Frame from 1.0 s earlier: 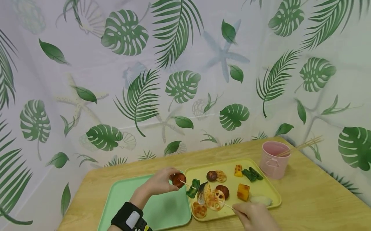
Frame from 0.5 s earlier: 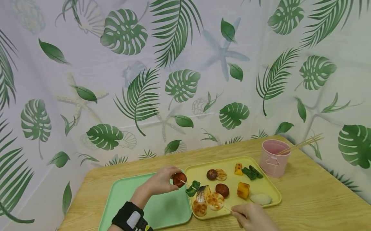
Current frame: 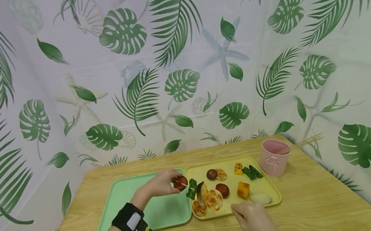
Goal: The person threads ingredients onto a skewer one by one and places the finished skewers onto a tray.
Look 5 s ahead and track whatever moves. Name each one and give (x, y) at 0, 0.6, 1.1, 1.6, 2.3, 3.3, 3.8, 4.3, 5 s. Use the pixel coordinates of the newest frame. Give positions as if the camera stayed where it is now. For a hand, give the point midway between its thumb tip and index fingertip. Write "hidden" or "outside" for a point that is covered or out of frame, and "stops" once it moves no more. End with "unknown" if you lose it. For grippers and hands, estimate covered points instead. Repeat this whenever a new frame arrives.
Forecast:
wooden skewer with lotus root, fish and green peppers: (206, 196) (204, 199) (189, 202) (176, 210) (169, 200) (173, 201) (182, 209) (180, 199) (180, 199)
brown mushroom cap: (180, 183) (180, 183) (172, 184) (171, 185) (168, 175) (172, 173) stops
left hand: (188, 179) (189, 179) (181, 179) (178, 180) (168, 183) (176, 192) (190, 183) (210, 196) (208, 204)
right hand: (232, 202) (228, 210) (217, 212) (207, 221) (185, 207) (186, 210) (192, 212) (231, 222) (294, 165)

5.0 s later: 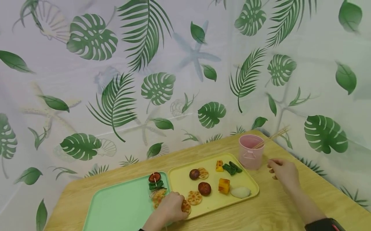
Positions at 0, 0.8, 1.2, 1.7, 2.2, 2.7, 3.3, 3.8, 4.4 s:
thin wooden skewer: hidden hidden (271, 138) (282, 123) (219, 174) (196, 203) (193, 205) (186, 203) (193, 203)
grilled lotus root slice: (185, 207) (185, 208) (184, 204) (173, 190) (162, 188) (161, 192) (165, 195) (170, 198) (160, 197)
left hand: (191, 203) (191, 201) (190, 196) (183, 183) (171, 180) (170, 182) (174, 187) (179, 191) (169, 190)
right hand: (267, 156) (268, 138) (274, 133) (272, 122) (214, 168) (197, 199) (196, 202) (192, 202) (213, 203)

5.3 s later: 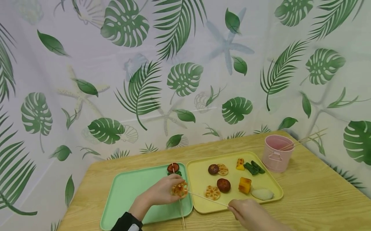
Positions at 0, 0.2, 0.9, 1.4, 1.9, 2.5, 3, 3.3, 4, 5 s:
thin wooden skewer: (210, 200) (209, 200) (200, 194) (211, 196) (239, 185) (253, 181) (251, 182) (250, 182) (221, 184) (209, 195)
grilled lotus root slice: (180, 189) (182, 191) (199, 194) (210, 195) (240, 187) (258, 188) (257, 189) (257, 190) (227, 190) (218, 204)
large brown mushroom cap: (224, 185) (224, 185) (224, 185) (224, 185) (224, 185) (225, 187) (225, 185) (221, 183) (191, 173) (182, 169)
left hand: (189, 183) (191, 184) (205, 187) (215, 187) (228, 176) (229, 180) (229, 180) (228, 179) (196, 170) (186, 167)
right hand: (230, 201) (228, 203) (217, 197) (223, 202) (248, 194) (268, 196) (267, 198) (267, 198) (238, 195) (231, 207)

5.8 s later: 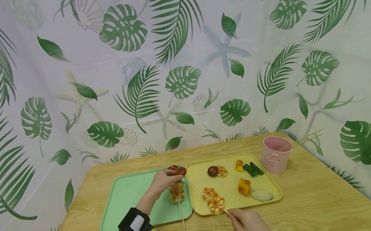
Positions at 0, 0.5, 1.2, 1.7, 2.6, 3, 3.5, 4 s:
thin wooden skewer: (208, 196) (206, 197) (205, 196) (204, 197) (204, 194) stops
grilled lotus root slice: (216, 205) (212, 203) (211, 202) (210, 202) (209, 199) (208, 197) (204, 199) (203, 195)
large brown mushroom cap: (181, 172) (182, 174) (182, 174) (181, 174) (183, 174) (184, 174) (183, 175) (187, 179)
left hand: (186, 169) (188, 171) (188, 170) (187, 171) (189, 170) (191, 171) (189, 172) (192, 174)
right hand: (229, 208) (225, 207) (223, 207) (222, 207) (222, 202) (219, 200) (215, 205) (216, 200)

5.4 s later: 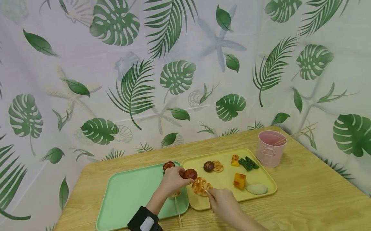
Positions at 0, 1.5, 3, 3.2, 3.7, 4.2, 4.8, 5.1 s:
thin wooden skewer: (198, 183) (216, 170) (210, 185) (211, 187) (209, 189) (207, 189) (204, 185) (203, 185)
grilled lotus root slice: (201, 186) (218, 172) (220, 194) (222, 195) (220, 198) (216, 197) (210, 191) (209, 191)
large brown mushroom cap: (190, 175) (208, 167) (206, 183) (208, 184) (206, 186) (203, 185) (198, 180) (198, 179)
grilled lotus root slice: (205, 187) (205, 187) (179, 167) stops
left hand: (195, 173) (203, 177) (187, 164) stops
right hand: (209, 191) (226, 179) (232, 195) (233, 198) (230, 200) (227, 200) (221, 194) (220, 193)

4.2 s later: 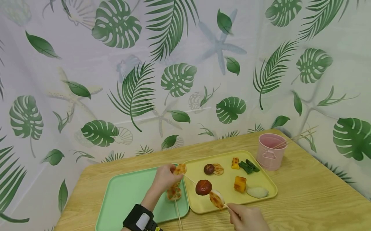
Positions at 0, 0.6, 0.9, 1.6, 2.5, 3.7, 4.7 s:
thin wooden skewer: (207, 192) (205, 187) (204, 187) (202, 185) (201, 183) (188, 185) (160, 197)
grilled lotus root slice: (217, 200) (210, 194) (209, 194) (207, 190) (204, 188) (190, 188) (161, 197)
large brown mushroom cap: (203, 187) (199, 182) (198, 182) (195, 180) (193, 177) (180, 177) (152, 188)
grilled lotus root slice: (180, 170) (182, 169) (182, 169) (180, 169) (183, 170) (169, 170) (145, 182)
left hand: (186, 167) (188, 166) (187, 167) (186, 169) (189, 170) (178, 166) (154, 175)
right hand: (228, 202) (221, 196) (221, 196) (218, 192) (215, 190) (202, 191) (171, 199)

